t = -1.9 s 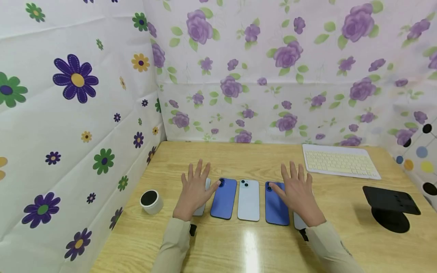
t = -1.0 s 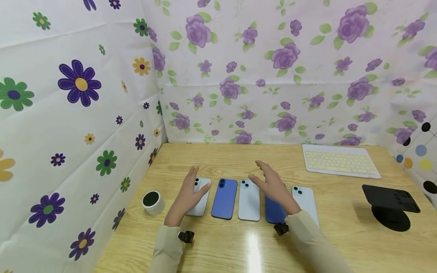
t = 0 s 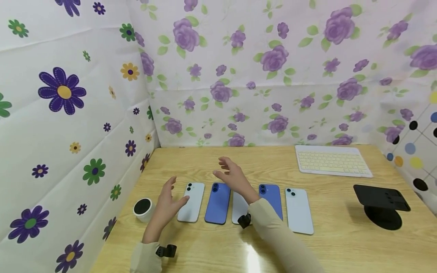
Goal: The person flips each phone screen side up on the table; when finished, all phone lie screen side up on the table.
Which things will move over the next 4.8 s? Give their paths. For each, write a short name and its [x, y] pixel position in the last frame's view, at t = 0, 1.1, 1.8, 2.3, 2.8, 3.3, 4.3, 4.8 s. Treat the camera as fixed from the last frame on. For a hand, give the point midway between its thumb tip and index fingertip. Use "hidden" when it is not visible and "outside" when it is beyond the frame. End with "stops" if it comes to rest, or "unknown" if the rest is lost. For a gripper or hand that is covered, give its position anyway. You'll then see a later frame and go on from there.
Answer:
white phone: [192, 202] [192, 202] [192, 202] [191, 202] [192, 202] [193, 200] [197, 194] [198, 194]
left hand: [181, 185] [182, 205] [186, 207] [186, 208] [187, 207] [193, 205] [197, 200] [197, 199]
right hand: [213, 164] [196, 180] [194, 181] [198, 180] [199, 179] [198, 178] [204, 178] [202, 178]

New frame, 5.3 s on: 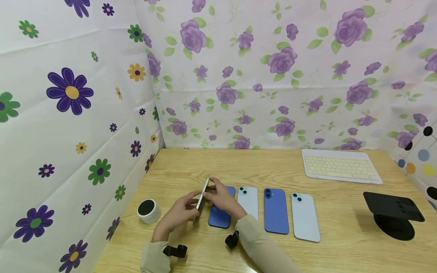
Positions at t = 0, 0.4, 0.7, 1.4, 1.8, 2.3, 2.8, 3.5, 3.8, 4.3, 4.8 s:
left hand: [199, 199] [198, 196] [193, 197] [188, 198] [188, 195] [190, 196] [190, 197] [204, 194] [213, 203] [218, 209] [217, 210]
right hand: [204, 183] [203, 186] [203, 187] [205, 187] [204, 189] [204, 190] [207, 187] [220, 177] [222, 180] [223, 183] [222, 184]

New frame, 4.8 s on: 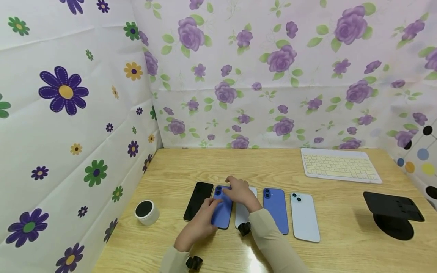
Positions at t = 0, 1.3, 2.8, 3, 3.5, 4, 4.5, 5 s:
left hand: [216, 211] [224, 206] [220, 201] [220, 200] [215, 201] stops

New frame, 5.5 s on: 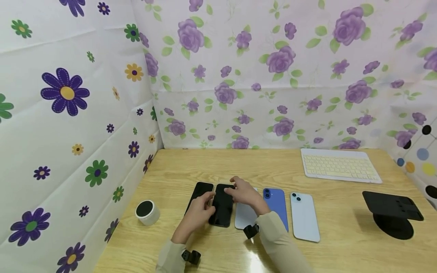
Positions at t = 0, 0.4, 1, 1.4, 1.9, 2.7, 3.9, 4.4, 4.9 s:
pale blue phone: [244, 212] [244, 212] [244, 212] [244, 212] [248, 209] [247, 208] [247, 206] stops
left hand: [213, 197] [222, 191] [234, 193] [240, 203] [243, 210] [244, 211] [248, 206] [250, 203] [248, 200]
right hand: [225, 183] [231, 177] [243, 177] [245, 182] [246, 184] [246, 184] [246, 180] stops

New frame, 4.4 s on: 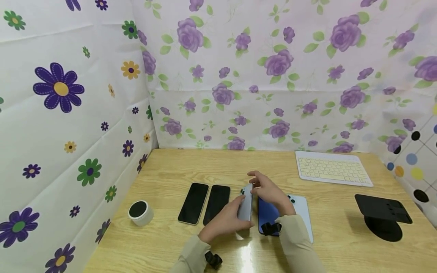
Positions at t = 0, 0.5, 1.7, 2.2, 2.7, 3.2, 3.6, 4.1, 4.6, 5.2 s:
left hand: [246, 204] [243, 201] [239, 199] [238, 199] [233, 200] [231, 196] [233, 198] [236, 199] [239, 196] [250, 185]
right hand: [245, 180] [245, 182] [239, 186] [240, 187] [243, 188] [243, 189] [243, 190] [242, 190] [247, 185] [265, 178]

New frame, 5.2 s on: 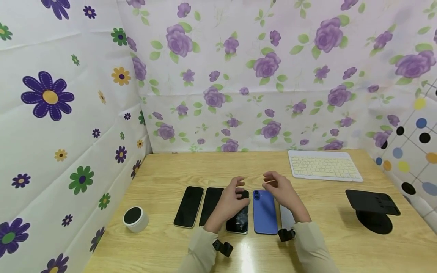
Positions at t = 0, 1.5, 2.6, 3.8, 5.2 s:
left hand: [244, 186] [264, 216] [265, 214] [268, 205] [259, 200]
right hand: [259, 178] [262, 186] [262, 184] [265, 182] [256, 191]

